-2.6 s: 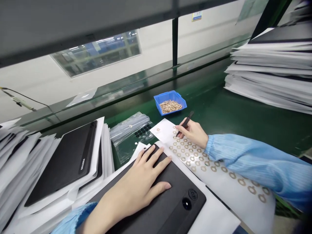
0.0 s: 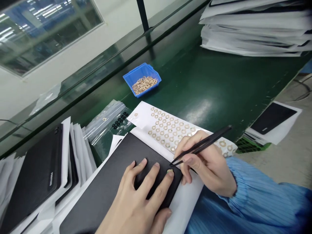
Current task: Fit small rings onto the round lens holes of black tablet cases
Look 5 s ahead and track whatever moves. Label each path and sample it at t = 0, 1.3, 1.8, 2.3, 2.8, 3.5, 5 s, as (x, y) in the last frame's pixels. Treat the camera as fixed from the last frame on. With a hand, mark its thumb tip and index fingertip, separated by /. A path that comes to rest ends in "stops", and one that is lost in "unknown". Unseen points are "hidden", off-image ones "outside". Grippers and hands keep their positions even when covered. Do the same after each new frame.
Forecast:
black tweezers: (201, 146) (215, 145) (133, 69) (112, 110) (112, 126) (122, 131) (202, 163)
tan adhesive ring: (170, 171) (181, 184) hidden hidden hidden hidden hidden
left hand: (161, 204)/(172, 174) (170, 217)/(167, 175) (137, 171)/(128, 142) (132, 163)/(121, 139) (125, 156)/(123, 141) (126, 153)/(120, 138) (167, 212)/(171, 176)
right hand: (184, 156)/(184, 156) (183, 161)/(185, 161) (127, 71)/(128, 72) (116, 111)/(116, 112) (111, 131)/(112, 129) (126, 151)/(128, 149) (173, 162)/(174, 170)

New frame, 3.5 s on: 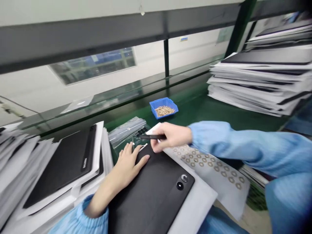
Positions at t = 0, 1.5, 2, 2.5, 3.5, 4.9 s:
black tweezers: (154, 136) (213, 164) (213, 166) (212, 164) (210, 162) (200, 157)
left hand: (148, 157)/(141, 146) (181, 216)/(186, 182) (181, 217)/(188, 187) (183, 216)/(190, 189) (183, 215)/(189, 190) (184, 218)/(189, 187)
right hand: (154, 151)/(155, 151) (191, 163)/(191, 171) (189, 170)/(191, 174) (188, 168)/(192, 174) (188, 168)/(193, 175) (184, 165)/(190, 171)

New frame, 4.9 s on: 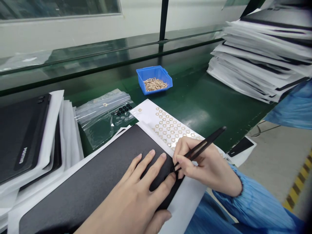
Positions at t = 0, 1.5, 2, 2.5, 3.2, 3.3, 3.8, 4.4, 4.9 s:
black tablet case with white foam sheet: (107, 189) (107, 189) (107, 189) (131, 177) (121, 212) (117, 205) outside outside outside
black tweezers: (200, 148) (124, 97) (122, 99) (131, 117) (120, 95) (124, 85) (116, 128) (140, 82) (171, 99)
small black lens cover: (174, 170) (176, 178) (176, 178) (176, 178) (176, 178) hidden hidden hidden hidden
left hand: (169, 212)/(177, 177) (170, 208)/(182, 187) (162, 199)/(170, 174) (125, 143)/(124, 132) (66, 137)/(97, 148) unknown
right hand: (176, 156)/(184, 165) (112, 108)/(123, 109) (114, 110)/(123, 114) (134, 128)/(145, 125) (96, 129)/(116, 109) (98, 106)/(119, 95) (106, 141)/(116, 142) (125, 82)/(135, 107) (161, 101)/(166, 102)

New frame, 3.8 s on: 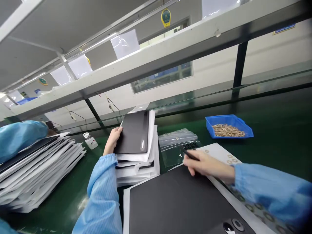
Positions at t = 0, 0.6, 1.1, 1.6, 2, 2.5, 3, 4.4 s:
black tablet case with white foam sheet: (134, 133) (135, 143) stops
black tweezers: (191, 155) (213, 130) (251, 150) (254, 148) (249, 150) (261, 188) (257, 190) (269, 198)
tan adhesive ring: hidden hidden (232, 160) (232, 160) (231, 162) (251, 224) (238, 219) (237, 219)
left hand: (128, 128)/(127, 127) (139, 133)/(136, 133) (235, 195)/(231, 181) (235, 189)/(231, 180) (235, 189)/(230, 180) (230, 183)/(228, 179) (221, 232)/(233, 230) outside/(239, 225)
right hand: (184, 161)/(190, 165) (201, 129)/(206, 145) (236, 148)/(243, 151) (236, 147)/(243, 151) (232, 150)/(240, 154) (242, 182)/(251, 192) (238, 186)/(245, 193) (245, 200)/(248, 205)

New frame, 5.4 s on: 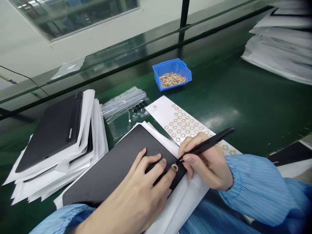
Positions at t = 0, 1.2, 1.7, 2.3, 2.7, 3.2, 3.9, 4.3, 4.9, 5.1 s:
black tweezers: (205, 145) (171, 46) (132, 103) (129, 108) (164, 123) (179, 150) (216, 140) (205, 151) stops
small black lens cover: hidden hidden hidden hidden (158, 143) (175, 168) stops
left hand: (167, 189)/(178, 170) (168, 190)/(172, 169) (169, 190)/(172, 168) (169, 192)/(171, 170) (167, 187)/(174, 168) (167, 185)/(173, 166) (165, 184)/(179, 169) (161, 185)/(178, 172) (162, 186)/(174, 173) (161, 187)/(174, 174)
right hand: (184, 156)/(186, 155) (168, 57)/(169, 60) (133, 108)/(131, 109) (129, 109)/(129, 109) (155, 138)/(157, 139) (176, 163)/(177, 167) (188, 137)/(185, 159) (177, 159)/(180, 161) (177, 157)/(180, 163) (177, 158)/(180, 164)

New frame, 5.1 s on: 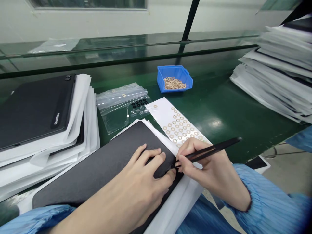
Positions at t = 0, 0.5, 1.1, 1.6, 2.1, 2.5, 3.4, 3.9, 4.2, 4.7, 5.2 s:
black tweezers: (208, 151) (208, 151) (207, 152) (203, 148) (197, 148) (200, 145) (203, 141) (143, 92) (131, 105) (136, 88) (133, 101)
left hand: (161, 186)/(174, 173) (162, 186)/(175, 174) (162, 184)/(172, 174) (162, 186)/(174, 173) (162, 185)/(174, 174) (164, 186)/(177, 172) (159, 188)/(178, 180) (164, 192)/(182, 183) (167, 191)/(183, 182) (148, 154)/(155, 140) (149, 155)/(156, 141)
right hand: (180, 157)/(184, 163) (179, 157)/(184, 163) (179, 157)/(185, 164) (180, 156)/(187, 163) (178, 157)/(183, 163) (178, 158)/(182, 160) (183, 158)/(187, 161) (132, 107)/(139, 106) (124, 113)/(130, 111) (127, 98)/(131, 101) (125, 108)/(127, 110)

